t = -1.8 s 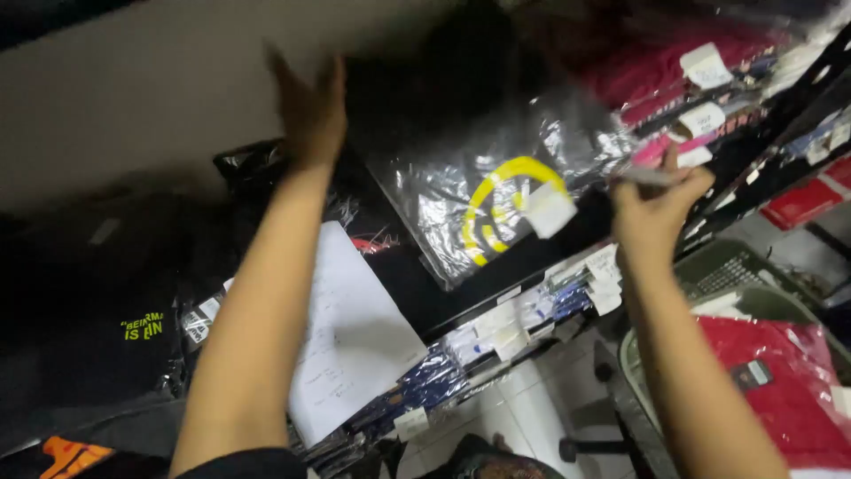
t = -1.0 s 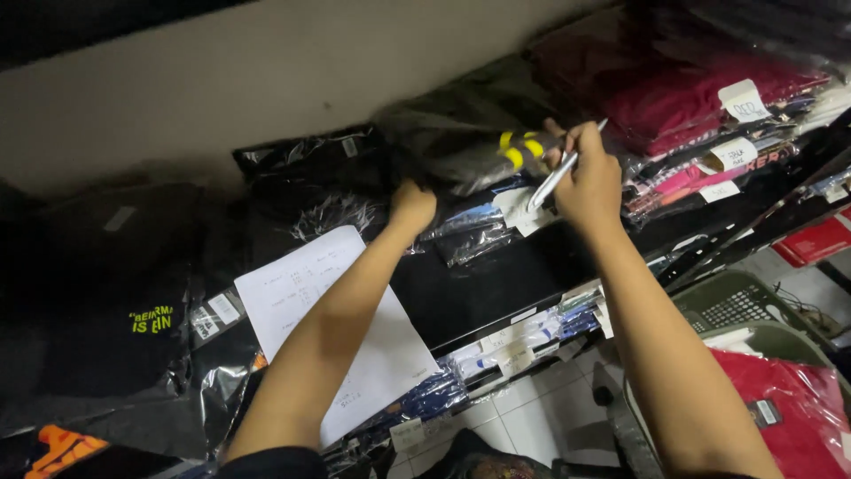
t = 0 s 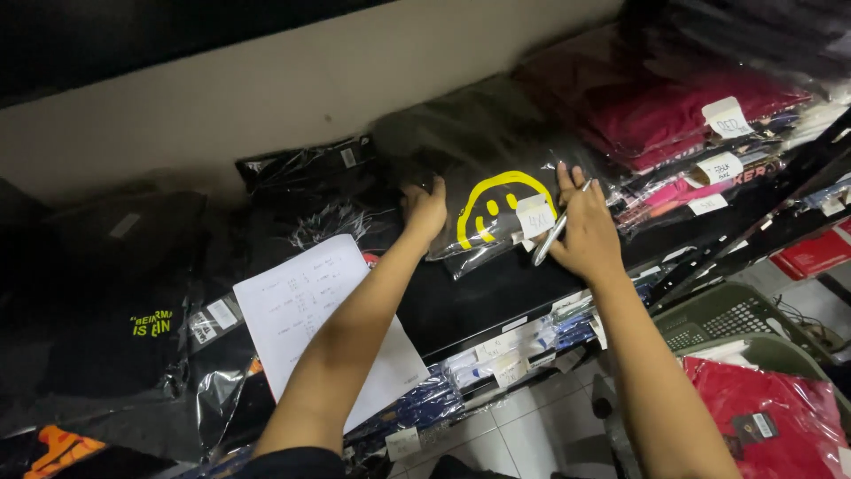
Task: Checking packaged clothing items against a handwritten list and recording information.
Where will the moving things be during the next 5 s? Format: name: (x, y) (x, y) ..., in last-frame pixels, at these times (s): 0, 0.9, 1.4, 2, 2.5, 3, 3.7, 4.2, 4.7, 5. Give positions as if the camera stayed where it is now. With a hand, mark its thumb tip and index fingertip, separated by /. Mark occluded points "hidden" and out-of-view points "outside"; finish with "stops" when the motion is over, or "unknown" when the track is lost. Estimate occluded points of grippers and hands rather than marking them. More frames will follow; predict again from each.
notebook with handwritten list: (330, 335) (330, 335) (330, 335) (334, 347) (331, 323) (334, 325) (378, 349) (378, 363) (374, 365) (370, 363)
silver pen: (560, 226) (576, 245) (570, 245) (563, 241) (561, 239) (561, 241) (616, 269) (420, 322) (425, 331) (417, 323)
left hand: (447, 177)/(409, 185) (430, 288)/(429, 238) (306, 272)/(284, 256) (312, 268)/(286, 268) (289, 254)/(268, 260) (295, 257)/(272, 262) (328, 275)/(316, 276) (325, 294)/(314, 292) (360, 356)/(365, 297) (352, 351)/(357, 296)
right hand: (525, 234)/(561, 208) (542, 238)/(576, 209) (538, 231)/(573, 216) (536, 233)/(569, 214) (535, 230)/(566, 216) (534, 228)/(566, 216) (594, 226)/(602, 217) (402, 320)/(386, 326) (386, 345)/(394, 349) (381, 340)/(378, 339)

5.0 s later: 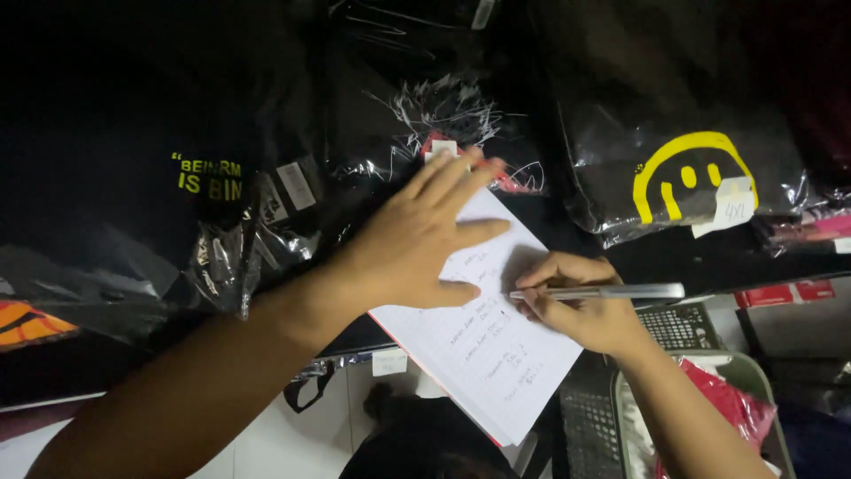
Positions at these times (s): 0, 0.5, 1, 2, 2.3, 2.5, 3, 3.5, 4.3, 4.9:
silver pen: (598, 293) (586, 288) (580, 288) (587, 289) (585, 291) (585, 288) (588, 290) stops
left hand: (474, 293)/(507, 225) (482, 299)/(513, 241) (480, 296)/(511, 247) stops
right hand: (526, 294)/(522, 290) (513, 292)/(536, 303) (507, 288)/(534, 300) (512, 283)/(544, 296) (510, 285)/(542, 296) (511, 282)/(543, 295) (512, 282)/(545, 297) (513, 280)/(545, 296) (515, 277)/(551, 297) (521, 276)/(552, 292)

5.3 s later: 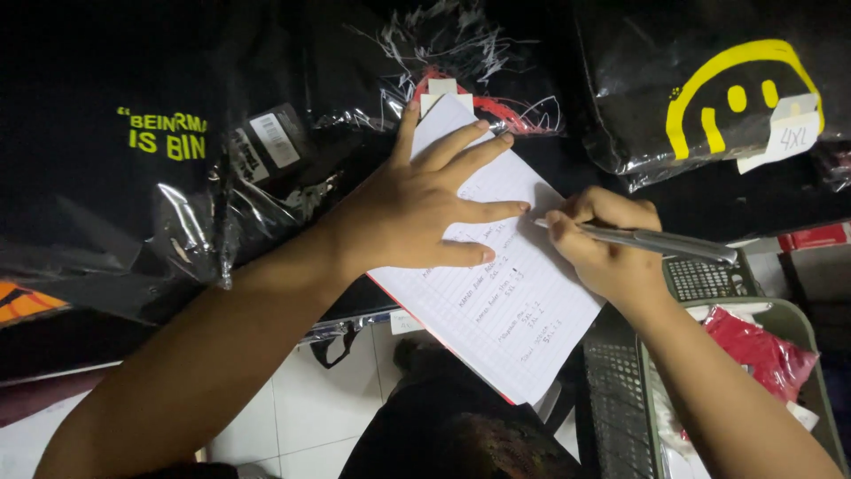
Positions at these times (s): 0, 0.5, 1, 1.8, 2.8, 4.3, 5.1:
notebook with handwritten list: (484, 250) (478, 264) (478, 270) (473, 269) stops
silver pen: (637, 239) (631, 243) (623, 224) (609, 233) (611, 234) (616, 233) (620, 232)
left hand: (487, 257)/(519, 214) (489, 257)/(520, 209) (479, 264)/(510, 233) stops
right hand: (548, 218)/(573, 243) (549, 230)/(554, 236) (536, 242)/(542, 243) (522, 232)/(556, 247) (523, 229)/(556, 247) (528, 223)/(561, 247) (533, 223)/(558, 243)

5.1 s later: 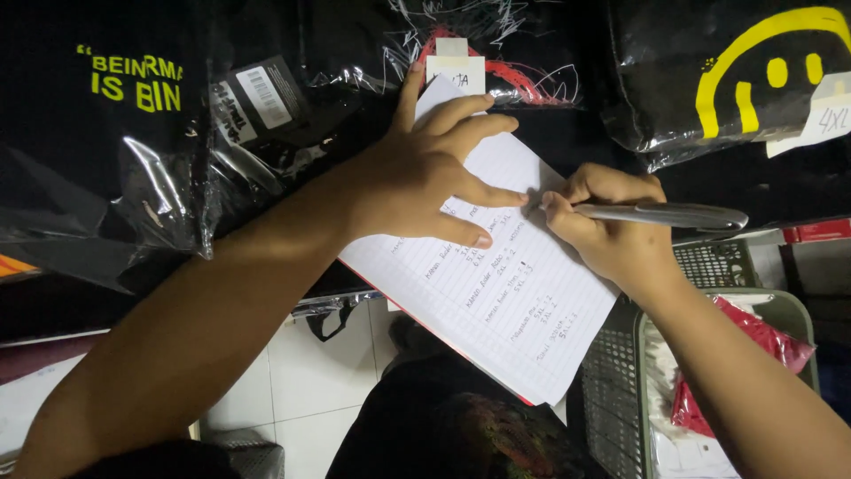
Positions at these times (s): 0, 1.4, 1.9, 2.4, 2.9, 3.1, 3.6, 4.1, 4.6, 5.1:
notebook with handwritten list: (479, 245) (475, 261) stops
silver pen: (642, 213) (649, 207) (646, 208) (645, 207) (646, 210) (648, 208) stops
left hand: (479, 241)/(515, 209) (491, 223)/(523, 211) stops

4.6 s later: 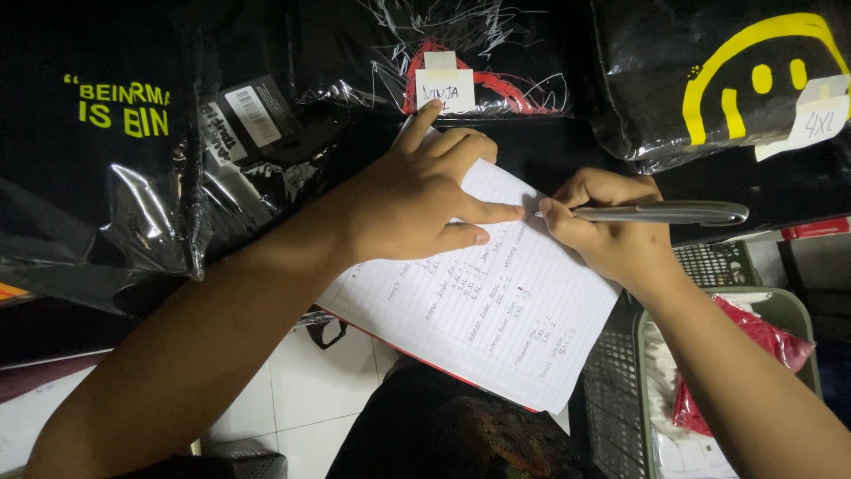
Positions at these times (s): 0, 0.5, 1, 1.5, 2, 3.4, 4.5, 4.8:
notebook with handwritten list: (468, 274) (467, 273) (468, 274) (468, 273) (467, 274) (475, 276) (481, 271) (490, 272)
silver pen: (641, 213) (641, 214) (651, 210) (639, 212) (638, 215) (642, 207) (688, 205) (695, 197)
left hand: (480, 235)/(516, 216) (479, 234)/(514, 216) (479, 233)/(517, 215) (480, 234)/(515, 217) (477, 233)/(514, 216) (483, 238)/(526, 205) (486, 243)/(538, 174) (489, 238)/(539, 178)
right hand: (545, 205)/(565, 224) (541, 207)/(568, 227) (551, 199)/(576, 220) (542, 202)/(568, 223) (541, 200)/(567, 223) (547, 201)/(573, 221) (595, 179)/(612, 203) (600, 172)/(606, 204)

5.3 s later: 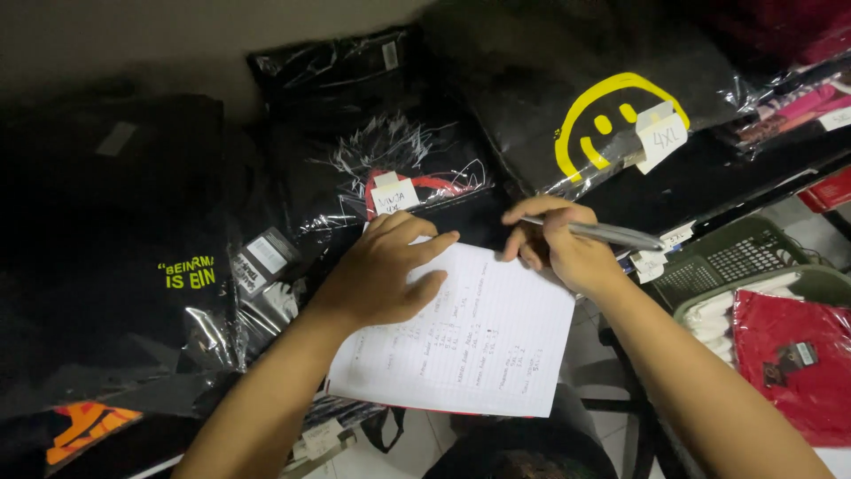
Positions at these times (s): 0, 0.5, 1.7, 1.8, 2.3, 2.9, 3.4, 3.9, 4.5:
notebook with handwritten list: (452, 323) (465, 324) (446, 325) (442, 327) (443, 312) (440, 308) (447, 319) (447, 323) (436, 323)
silver pen: (592, 230) (569, 239) (548, 244) (547, 243) (546, 247) (560, 247) (537, 261) (550, 256) (528, 269)
left hand: (443, 279)/(455, 244) (421, 232)/(432, 227) (404, 252)/(437, 201) (410, 260)/(441, 211) (427, 277)/(447, 229) (423, 260)/(432, 207) (449, 304)/(465, 253) (450, 314)/(460, 264) (444, 313)/(458, 249)
right hand: (558, 207)/(503, 220) (496, 228)/(495, 227) (486, 272)/(496, 253) (485, 273)/(493, 253) (489, 263)/(492, 245) (490, 263)/(501, 246) (479, 270)/(493, 244) (496, 278)/(479, 278) (460, 291)/(486, 294)

